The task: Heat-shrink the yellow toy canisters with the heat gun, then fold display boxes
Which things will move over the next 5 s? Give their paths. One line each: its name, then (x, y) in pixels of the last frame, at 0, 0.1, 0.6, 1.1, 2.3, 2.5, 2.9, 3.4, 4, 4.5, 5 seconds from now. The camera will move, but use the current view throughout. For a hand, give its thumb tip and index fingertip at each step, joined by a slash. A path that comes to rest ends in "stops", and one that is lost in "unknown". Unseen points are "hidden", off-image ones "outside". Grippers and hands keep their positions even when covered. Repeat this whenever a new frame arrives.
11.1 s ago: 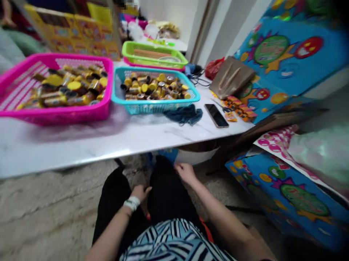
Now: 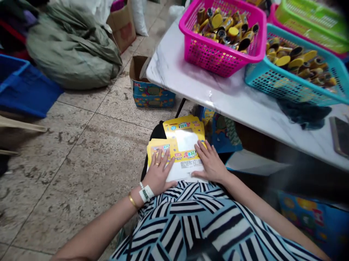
stack of flat yellow box blanks: (177, 149) (173, 145) (181, 155) stops
yellow display box with window: (178, 152) (174, 149) (182, 164) (198, 179) (168, 173) (167, 162) (174, 154) (186, 141) (178, 162) (178, 175) (166, 180)
left hand: (176, 183)/(175, 159) (174, 179)/(172, 157) (174, 195)/(177, 183) (203, 153)/(183, 169) (166, 149)/(164, 144) (155, 138)/(157, 129) (160, 144)/(158, 135) (174, 177)/(155, 157) (212, 193)/(200, 171) (173, 233)/(171, 212) (165, 250)/(161, 200)
right hand: (193, 174)/(196, 146) (189, 170)/(191, 145) (209, 171)/(202, 172) (245, 150)/(243, 143) (213, 153)/(206, 160) (214, 151)/(200, 149) (176, 214)/(153, 203) (213, 158)/(203, 164) (203, 193)/(196, 186) (205, 153)/(193, 147) (187, 140)/(182, 110)

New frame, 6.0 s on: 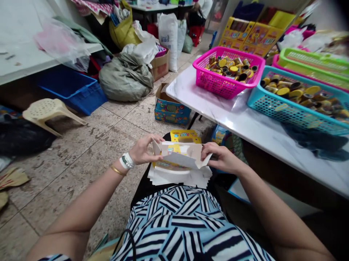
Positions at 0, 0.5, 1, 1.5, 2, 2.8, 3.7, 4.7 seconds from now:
yellow display box with window: (180, 156) (179, 153) (179, 148) (179, 152) (179, 150) (180, 151) (180, 153) (186, 144)
left hand: (163, 157)/(162, 143) (159, 160)/(167, 148) (169, 155)/(170, 141) (167, 162)/(172, 143) (166, 146)/(177, 138) (171, 145)/(171, 136) (173, 150)/(173, 136) (179, 147)/(166, 119)
right hand: (201, 162)/(203, 160) (197, 171)/(193, 158) (196, 156)/(191, 141) (189, 156)/(193, 130) (188, 150)/(193, 140) (202, 176)/(193, 139) (185, 158)/(197, 131) (212, 136)/(202, 132)

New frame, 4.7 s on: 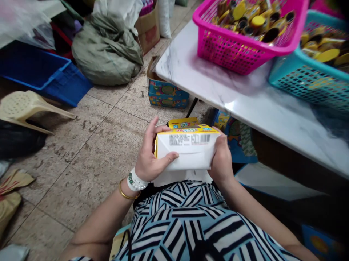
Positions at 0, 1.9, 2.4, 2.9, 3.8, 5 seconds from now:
yellow display box with window: (188, 148) (231, 145) hidden hidden hidden hidden
yellow display box with window: hidden hidden (200, 156) (200, 156) (190, 157) (189, 154)
right hand: (222, 135)/(208, 126) (261, 186)/(237, 144) unknown

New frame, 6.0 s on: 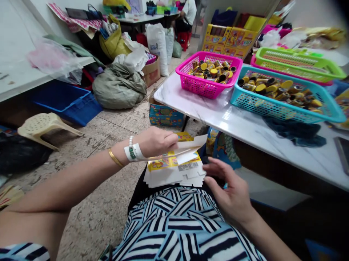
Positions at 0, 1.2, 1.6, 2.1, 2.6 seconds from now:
yellow display box with window: (177, 151) (162, 168) (168, 163) (176, 168) (172, 165)
left hand: (178, 146)/(170, 147) (168, 143)/(165, 143) (154, 144)/(158, 142) (168, 154)/(182, 149) (173, 156)/(180, 140)
right hand: (205, 180)/(209, 160) (179, 171)/(177, 163) (196, 188)/(198, 190) (194, 194)/(192, 166) (183, 153)/(176, 149)

